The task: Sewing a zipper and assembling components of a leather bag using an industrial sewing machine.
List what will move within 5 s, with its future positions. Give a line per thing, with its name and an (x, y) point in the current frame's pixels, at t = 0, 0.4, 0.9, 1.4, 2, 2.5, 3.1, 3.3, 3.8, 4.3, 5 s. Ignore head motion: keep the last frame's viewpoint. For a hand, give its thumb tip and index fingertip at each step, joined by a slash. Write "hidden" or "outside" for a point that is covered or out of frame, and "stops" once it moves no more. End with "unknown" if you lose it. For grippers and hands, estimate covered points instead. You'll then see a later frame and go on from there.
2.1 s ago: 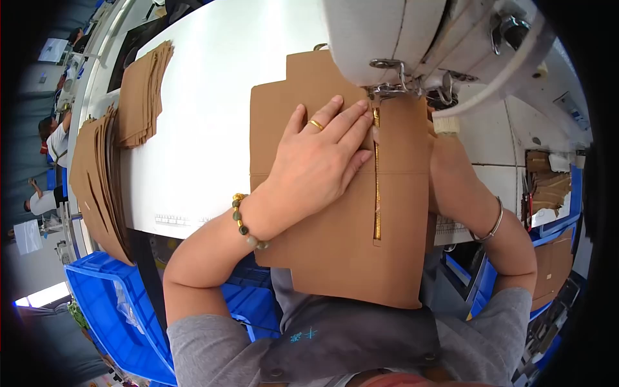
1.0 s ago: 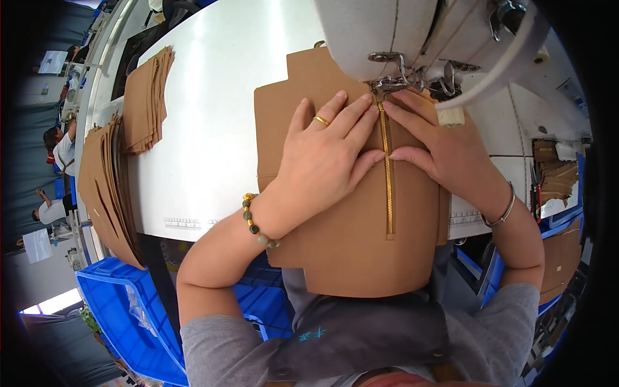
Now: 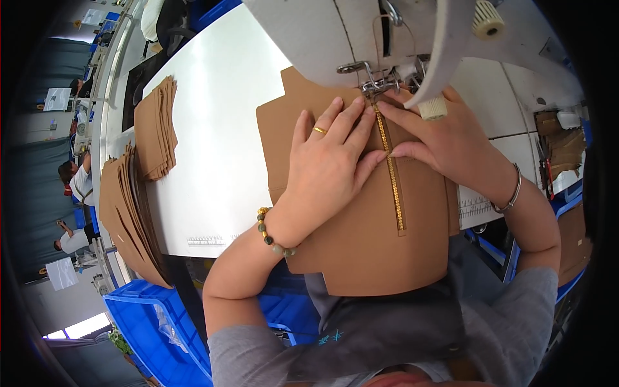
brown leather panel with gold zipper: (360, 178) (359, 178) (362, 173) (361, 171) (362, 171) (361, 167) (360, 166) (359, 166) (358, 159) (357, 156) (358, 151)
right hand: (397, 152)/(389, 109) (395, 151)/(391, 113) (418, 95)/(418, 76) (438, 56)/(427, 52) (411, 107)/(411, 95) (394, 146)/(391, 117) (393, 153)/(384, 116) (393, 155)/(383, 116) (394, 146)/(381, 109) (392, 141)/(380, 105) (441, 182)/(445, 160)

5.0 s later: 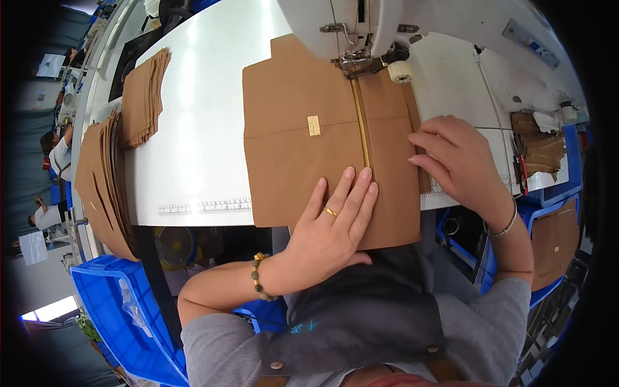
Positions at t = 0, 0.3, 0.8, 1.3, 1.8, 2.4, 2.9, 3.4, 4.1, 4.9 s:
brown leather panel with gold zipper: (335, 128) (334, 127) (331, 127) (330, 127) (335, 126) (335, 126) (336, 127) (334, 128) (333, 127) (328, 94)
left hand: (373, 240)/(373, 186) (332, 181)/(333, 185) (332, 161)/(333, 177) (334, 166)/(336, 177) (351, 224)/(368, 190) (355, 228)/(370, 190) (362, 225)/(368, 191) (365, 198)/(354, 128) (366, 202)/(352, 129) (360, 158)/(346, 87)
right hand: (413, 162)/(418, 141) (416, 194)/(419, 189) (384, 204)/(377, 190) (386, 204)/(381, 190) (387, 226)/(377, 204) (390, 227)/(385, 211) (394, 201)/(392, 187) (385, 214)/(381, 194) (375, 181)/(361, 123) (376, 151)/(369, 110)

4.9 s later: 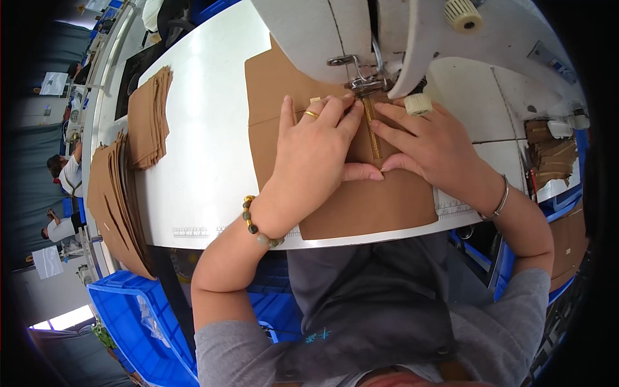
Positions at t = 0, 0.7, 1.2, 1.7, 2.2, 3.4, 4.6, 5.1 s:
brown leather panel with gold zipper: (338, 112) (337, 106) (332, 85) (327, 75) (324, 66) (321, 60) (321, 51) (320, 51)
left hand: (373, 178)/(357, 104) (373, 171)/(361, 125) (369, 156)/(358, 119) (375, 166)/(364, 120) (375, 153)/(359, 110) (373, 146)/(361, 102) (378, 140)/(362, 101) (378, 141)/(364, 104)
right hand: (389, 170)/(381, 129) (394, 174)/(388, 145) (390, 157)/(381, 131) (390, 155)/(380, 127) (386, 149)/(378, 120) (383, 142)/(373, 110) unknown

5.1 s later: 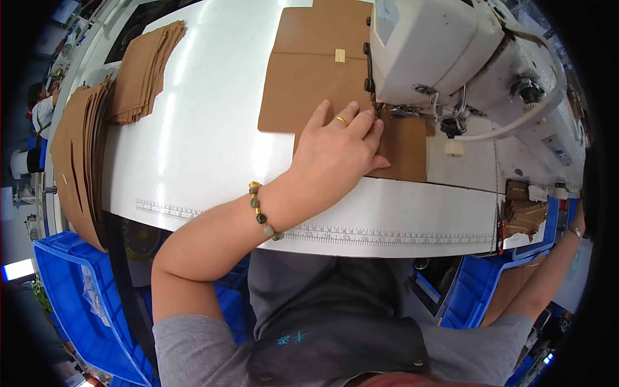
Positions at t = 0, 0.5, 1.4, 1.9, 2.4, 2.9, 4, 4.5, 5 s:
brown leather panel with gold zipper: (354, 61) (355, 59) (385, 94) (426, 119) (430, 122) (432, 119) (442, 134) (456, 142) (437, 141)
left hand: (379, 162)/(376, 124) (379, 160)/(375, 123) (388, 170)/(386, 151) (362, 174)/(369, 155) (383, 167)/(406, 140) (380, 155)/(395, 133) (399, 154)/(407, 149) (406, 160)/(431, 145) (354, 169)/(382, 148)

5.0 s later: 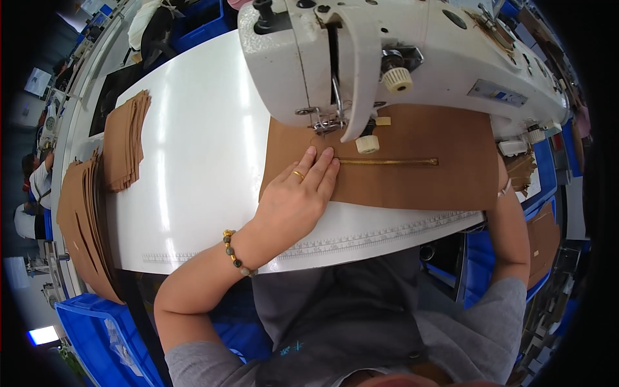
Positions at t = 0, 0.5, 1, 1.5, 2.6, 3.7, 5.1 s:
brown leather panel with gold zipper: (385, 137) (359, 117) (355, 121) (353, 117) (355, 119) (354, 124) (356, 119)
left hand: (314, 188)/(333, 161) (299, 151)/(313, 149) (300, 160)/(308, 144) (293, 149)/(296, 148) (292, 154)/(306, 141) (297, 173)/(311, 148) (331, 171)/(323, 141)
right hand: (447, 140)/(444, 131) (396, 173)/(395, 139) (367, 153)/(368, 147) (344, 206)/(325, 195) (344, 179)/(328, 152) (345, 206)/(334, 194) unknown

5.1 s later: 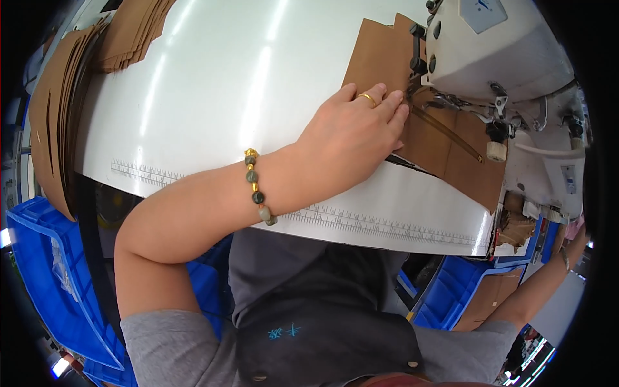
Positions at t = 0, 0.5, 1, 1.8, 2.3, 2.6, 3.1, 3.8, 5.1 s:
left hand: (394, 142)/(400, 107) (396, 137)/(398, 103) (396, 139)/(400, 105) (398, 141)/(403, 107) (381, 139)/(394, 107) (382, 137)/(392, 105) (381, 139)/(387, 109) (384, 139)/(391, 106) (383, 128)/(389, 104)

